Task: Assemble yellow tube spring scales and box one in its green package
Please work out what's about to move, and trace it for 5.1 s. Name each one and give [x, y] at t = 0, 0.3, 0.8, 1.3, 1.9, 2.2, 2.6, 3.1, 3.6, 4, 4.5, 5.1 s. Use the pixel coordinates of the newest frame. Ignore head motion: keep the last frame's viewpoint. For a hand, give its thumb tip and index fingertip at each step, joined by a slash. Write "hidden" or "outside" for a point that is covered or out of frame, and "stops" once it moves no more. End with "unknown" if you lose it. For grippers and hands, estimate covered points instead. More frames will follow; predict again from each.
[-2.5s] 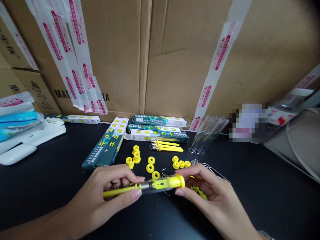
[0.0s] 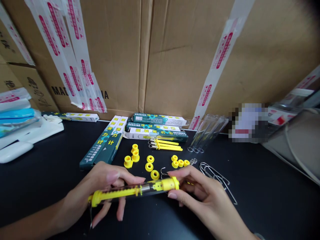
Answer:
clear tube spring scale with yellow ends: [135, 191] [135, 190] [137, 191] [137, 187] [136, 184] [136, 185] [137, 187] [139, 192] [138, 190] [138, 190] [137, 189] [136, 188]
small yellow plastic nut cap: [186, 163] [186, 163] [186, 163] [186, 163] [187, 165] [184, 170] [180, 179] [184, 186] [182, 181] [183, 181] [179, 178] [179, 175]
left hand: [122, 172]/[142, 182] [117, 164]/[142, 176] [143, 191]/[147, 186] [141, 185]/[144, 183] [141, 181]/[145, 179] [141, 182]/[144, 180] [141, 186]/[143, 183] [143, 190]/[147, 187] [143, 187]/[146, 186] stops
right hand: [166, 192]/[167, 181] [166, 193]/[168, 182] [168, 198]/[169, 181] [187, 184]/[185, 157] [188, 161]/[185, 163] [184, 173]/[183, 168] [178, 180]/[177, 174] [182, 176]/[182, 203] [177, 191]/[173, 177] [177, 188]/[175, 173] [172, 185]/[172, 167] [177, 182]/[175, 167]

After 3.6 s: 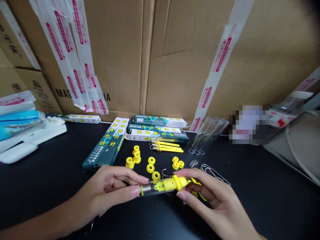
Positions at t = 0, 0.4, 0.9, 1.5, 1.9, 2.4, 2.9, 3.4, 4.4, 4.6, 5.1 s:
small yellow plastic nut cap: [183, 182] [183, 182] [180, 179] [180, 176] [181, 177] [181, 176] stops
right hand: [177, 192]/[174, 178] [178, 189]/[176, 174] [173, 186]/[173, 168] [178, 183]/[176, 169] [177, 181]/[174, 173] [179, 181]/[174, 170] [178, 181]/[172, 171] [173, 179]/[168, 169] [175, 180]/[173, 165] [174, 181]/[172, 168] [174, 182]/[172, 165]

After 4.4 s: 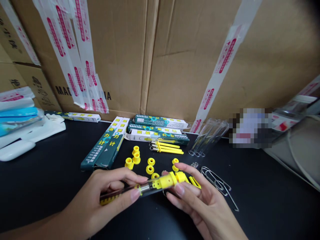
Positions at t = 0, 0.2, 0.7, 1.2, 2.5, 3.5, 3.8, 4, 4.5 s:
right hand: [175, 183]/[173, 167] [174, 184]/[172, 171] [174, 185]/[172, 167] [174, 185]/[173, 169] [172, 187]/[172, 173] [170, 186]/[172, 178] [170, 186]/[169, 175] [169, 187]/[175, 185] [169, 184]/[172, 178]

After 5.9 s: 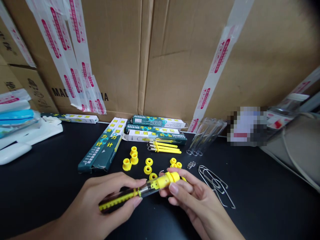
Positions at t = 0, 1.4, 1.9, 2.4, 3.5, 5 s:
clear tube spring scale with yellow ends: [135, 193] [135, 194] [134, 196] [133, 203] [135, 204] [136, 204]
right hand: [169, 184]/[165, 172] [169, 183]/[167, 173] [168, 186]/[167, 182] [170, 184]/[166, 173] [172, 186]/[168, 177] [172, 187]/[169, 176]

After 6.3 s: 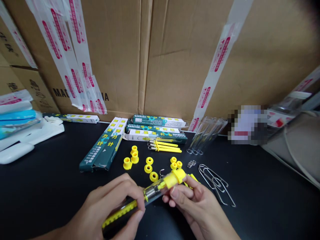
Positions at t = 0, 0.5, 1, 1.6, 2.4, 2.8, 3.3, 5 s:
clear tube spring scale with yellow ends: [138, 201] [138, 200] [137, 199] [134, 200] [130, 195] [131, 199] [143, 198] [163, 192]
small yellow plastic nut cap: [182, 175] [178, 176] [177, 174] [175, 174] [179, 176] [179, 178] [183, 165] [198, 160]
left hand: [131, 204]/[140, 216] [131, 202]/[139, 210] [129, 200]/[138, 209] [125, 222]/[141, 198] [106, 157]/[130, 199] [97, 162]/[128, 206] [119, 182]/[146, 189] unknown
right hand: [167, 187]/[172, 185] [178, 177]/[169, 168] [176, 176]/[171, 164] [174, 176]/[169, 164] [178, 178]/[174, 162] [176, 181]/[172, 165] [184, 167]/[178, 156] [199, 162]/[193, 147]

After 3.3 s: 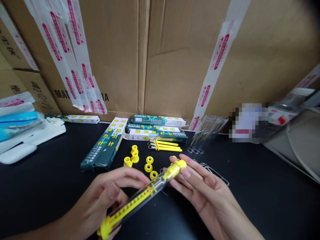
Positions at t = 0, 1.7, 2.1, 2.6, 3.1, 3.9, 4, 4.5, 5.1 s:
clear tube spring scale with yellow ends: [142, 197] [163, 191] [164, 187] [163, 187] [164, 187] [163, 189] [163, 188] [159, 177] [160, 176]
small yellow plastic nut cap: [182, 164] [198, 158] [200, 158] [199, 157] [198, 156] [200, 158] [201, 158] [202, 163] [200, 161]
right hand: [183, 166]/[177, 155] [199, 160]/[192, 145] [200, 162]/[191, 145] [197, 160]/[187, 148] [197, 160]/[189, 145] [195, 161]/[187, 157] [196, 163]/[189, 158] stops

